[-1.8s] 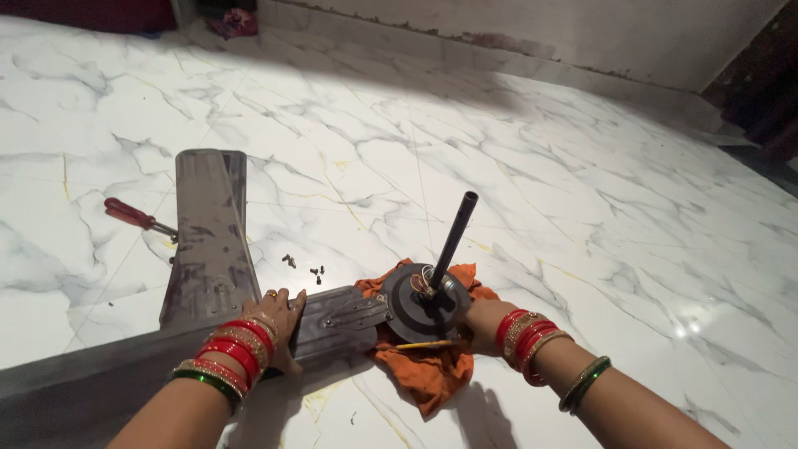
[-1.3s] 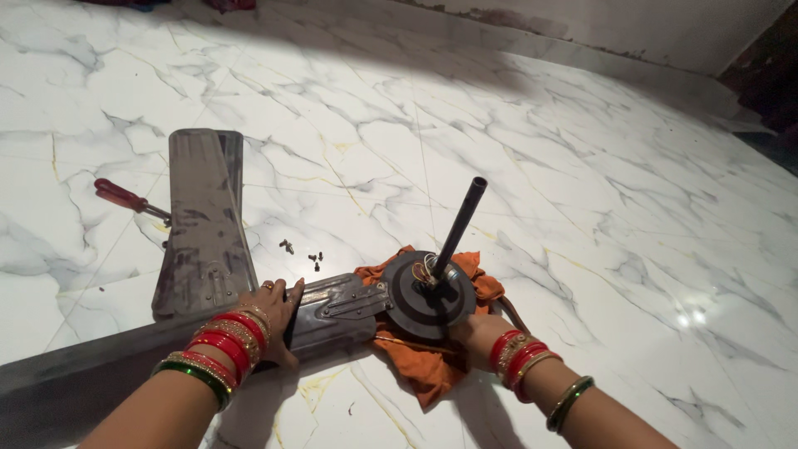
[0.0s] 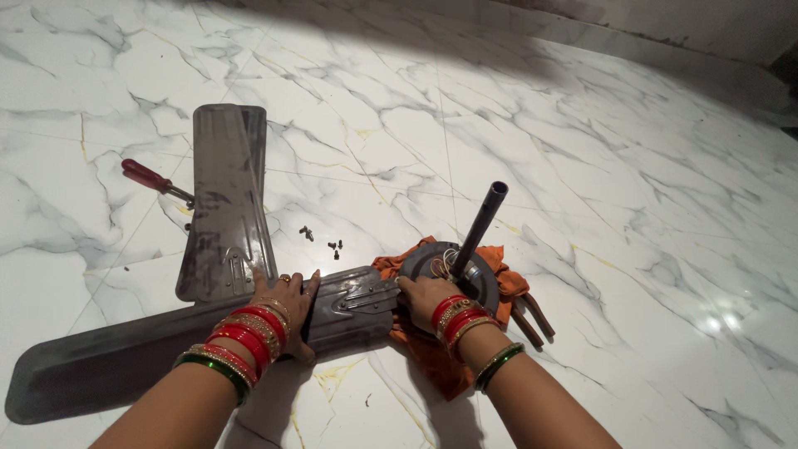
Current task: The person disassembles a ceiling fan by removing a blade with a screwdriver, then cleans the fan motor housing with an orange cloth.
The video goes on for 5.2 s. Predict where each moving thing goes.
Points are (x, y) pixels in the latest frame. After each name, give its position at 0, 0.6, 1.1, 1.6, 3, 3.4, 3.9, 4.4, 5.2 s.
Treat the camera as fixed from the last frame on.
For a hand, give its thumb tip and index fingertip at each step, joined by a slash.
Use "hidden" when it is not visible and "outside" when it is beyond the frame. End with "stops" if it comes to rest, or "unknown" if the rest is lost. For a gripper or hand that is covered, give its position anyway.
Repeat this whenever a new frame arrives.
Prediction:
dark ceiling fan blade: (193, 345) (192, 347) (193, 347) (192, 346) (199, 340) (177, 333) (157, 322) (70, 277) (108, 272)
small dark screw: hidden hidden hidden hidden hidden hidden (386, 273) (355, 254) (343, 256)
left hand: (311, 367)/(313, 273) (309, 368)/(312, 274) (308, 368)/(311, 275) (306, 367)/(310, 273) (308, 364)/(310, 271) (290, 365)/(302, 267) (264, 345)/(277, 244) (185, 324)/(221, 228) (192, 322)/(233, 234)
right hand: (411, 303)/(403, 284) (406, 300)/(406, 292) (397, 299)/(407, 291) (397, 304)/(407, 291) (393, 297)/(408, 288) (407, 296)/(391, 284) (383, 273)/(390, 271) (355, 255)/(359, 257) (342, 252)/(353, 250)

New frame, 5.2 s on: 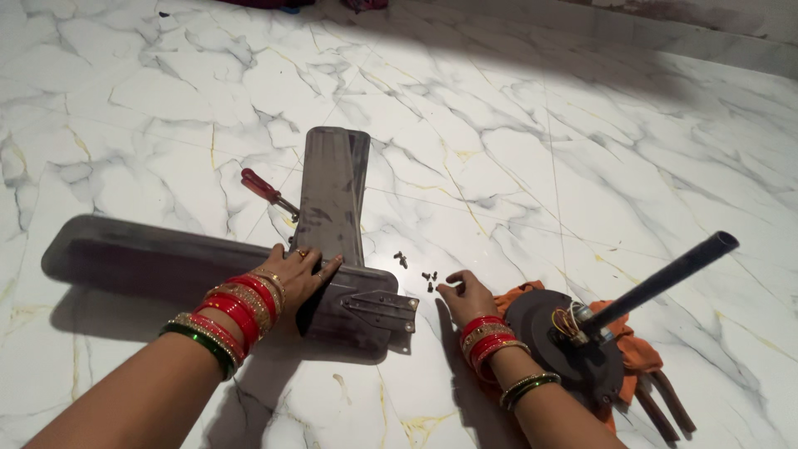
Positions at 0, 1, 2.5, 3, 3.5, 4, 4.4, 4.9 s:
dark ceiling fan blade: (224, 284) (379, 221) (327, 234) (335, 223) (323, 213) (316, 230) (312, 233) (304, 225)
stacked pair of dusty fan blades: (330, 218) (330, 218) (330, 218) (355, 206) (343, 207) (333, 224) (333, 229) (325, 225)
left hand: (290, 343)/(335, 256) (358, 283)/(345, 288) (315, 289)/(288, 313) (341, 271)/(311, 269) (311, 278)/(280, 272) (300, 285)/(272, 283) (303, 295)/(258, 298) (319, 286)/(281, 259)
right hand: (440, 286)/(450, 284) (423, 271)/(415, 276) (350, 290)/(356, 302) (352, 271)/(354, 280) (324, 283)/(351, 275) (315, 291)/(338, 283) (329, 302)/(340, 287) (391, 334)/(390, 328)

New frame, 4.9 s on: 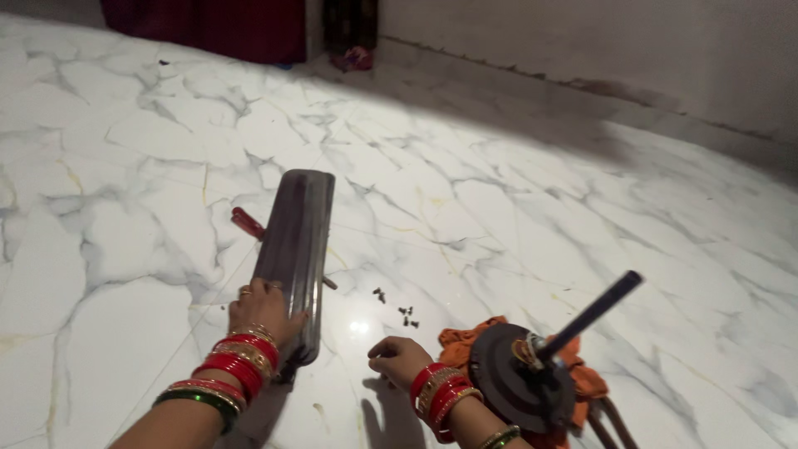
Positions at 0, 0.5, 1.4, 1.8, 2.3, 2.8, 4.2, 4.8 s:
black fan motor with downrod: (521, 377) (510, 380) (506, 373) (508, 373) (487, 329) (448, 326) (447, 355) (381, 328)
left hand: (307, 317)/(273, 291) (479, 349)/(469, 322) (480, 318)/(464, 345) (492, 320)/(465, 345) (453, 291)/(457, 322) (424, 293)/(421, 314) (407, 313)/(417, 335) (342, 300)/(342, 328)
right hand: (372, 363)/(371, 358) (532, 369)/(528, 367) (557, 359)/(558, 377) (545, 341)/(564, 363) (525, 298)/(541, 327) (516, 306)/(502, 329) (511, 334)/(483, 337) (490, 415)/(494, 407)

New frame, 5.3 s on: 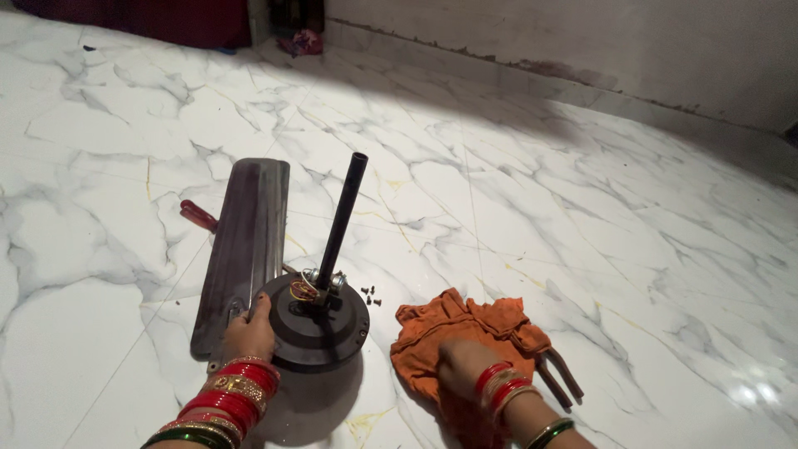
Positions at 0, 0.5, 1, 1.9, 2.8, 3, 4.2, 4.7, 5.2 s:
black fan motor with downrod: (313, 321) (267, 326) (236, 322) (341, 362) (415, 344) (413, 340) (413, 349) stops
orange cloth: (464, 349) (464, 349) (464, 349) (495, 379) (518, 370) (519, 373) (499, 392) stops
green-handled screwdriver: hidden (374, 322) (347, 296) (335, 295) stops
metal pliers: (554, 369) (554, 369) (554, 369) (554, 369) (554, 369) (554, 369) (565, 326) (571, 327) (362, 290)
left hand: (265, 295)/(254, 317) (214, 299)/(208, 322) (181, 300)/(188, 330) (297, 331)/(295, 349) (382, 313)/(370, 327) (378, 310)/(364, 323) (361, 300)/(347, 307) (373, 269)/(381, 283) (335, 259)/(384, 291)
right hand: (445, 362)/(446, 361) (397, 268)/(399, 267) (367, 293)/(364, 293) (473, 308)/(480, 306) (502, 341)/(496, 332) (491, 355)/(495, 338) (557, 332)/(567, 332) (567, 329)/(560, 350) (387, 289)/(362, 316)

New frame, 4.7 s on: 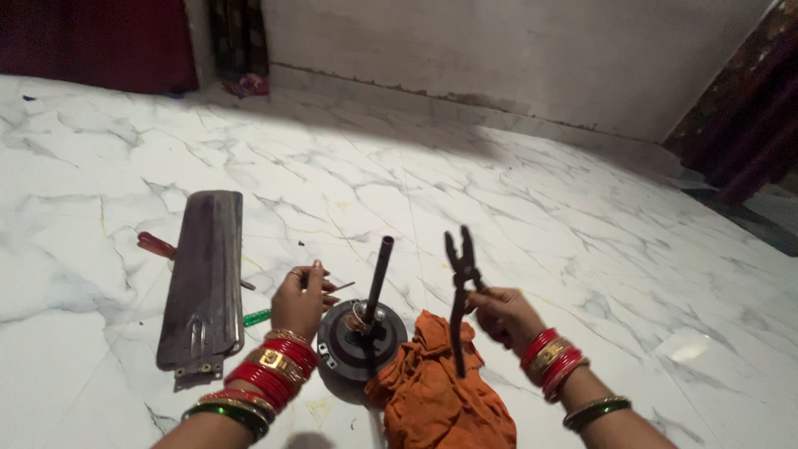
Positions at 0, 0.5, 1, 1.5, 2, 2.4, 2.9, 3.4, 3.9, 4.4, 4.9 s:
orange cloth: (439, 393) (439, 393) (439, 393) (439, 393) (439, 393) (439, 393) (439, 393) (439, 393) (425, 379) (413, 355) (395, 363)
metal pliers: (466, 289) (308, 278) (221, 300) (107, 312) (118, 316) (118, 313) (128, 314) (114, 332) stops
left hand: (318, 266)/(327, 279) (285, 259)/(329, 284) (236, 301)/(247, 310) (129, 334)/(102, 326) (132, 334)/(102, 320) (138, 332)/(105, 313) (149, 329)/(117, 325) (267, 321)/(255, 295) (354, 353)/(316, 303) (355, 358)/(333, 303) (357, 354)/(333, 303)
right hand: (471, 296)/(469, 314) (329, 279)/(310, 304) (245, 324)/(243, 345) (222, 326)/(219, 329) (230, 318)/(228, 318) (239, 329)/(239, 328) (259, 332)/(259, 330) (346, 344)/(344, 340) (408, 394)/(418, 334) (411, 328)/(407, 300) (385, 339)/(389, 316)

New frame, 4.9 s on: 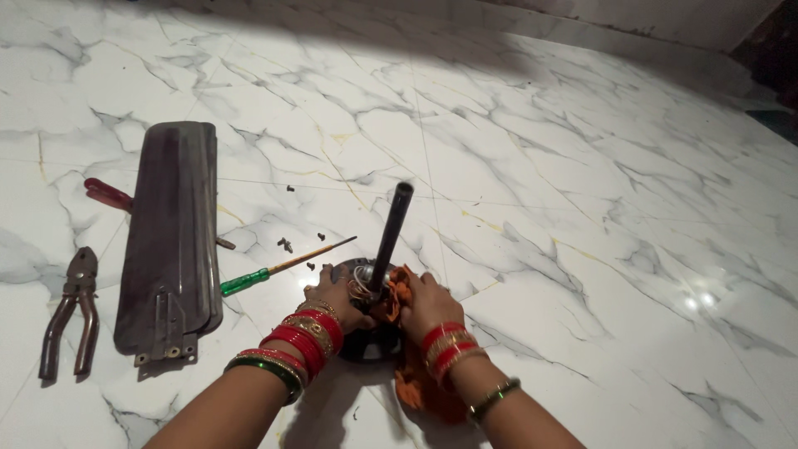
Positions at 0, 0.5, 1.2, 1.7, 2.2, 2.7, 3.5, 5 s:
black fan motor with downrod: (365, 309) (373, 295) (370, 300) (369, 301) (373, 299) (370, 297) (370, 300) (364, 301)
orange cloth: (418, 337) (416, 326) (443, 316) (421, 307) (430, 341) (440, 338) (454, 324) (423, 347)
left hand: (373, 327)/(341, 266) (382, 311)/(341, 253) (377, 315)/(330, 259) (381, 311)/(328, 260) (376, 309)/(332, 258) (377, 308)/(328, 258) (379, 309)/(329, 256) (365, 331)/(335, 262)
right hand: (406, 311)/(409, 283) (422, 335)/(401, 300) (421, 322)/(399, 284) (400, 286)/(402, 265) (407, 328)/(402, 306) (416, 339)/(399, 310) (440, 313)/(424, 272) (407, 298)/(408, 279)

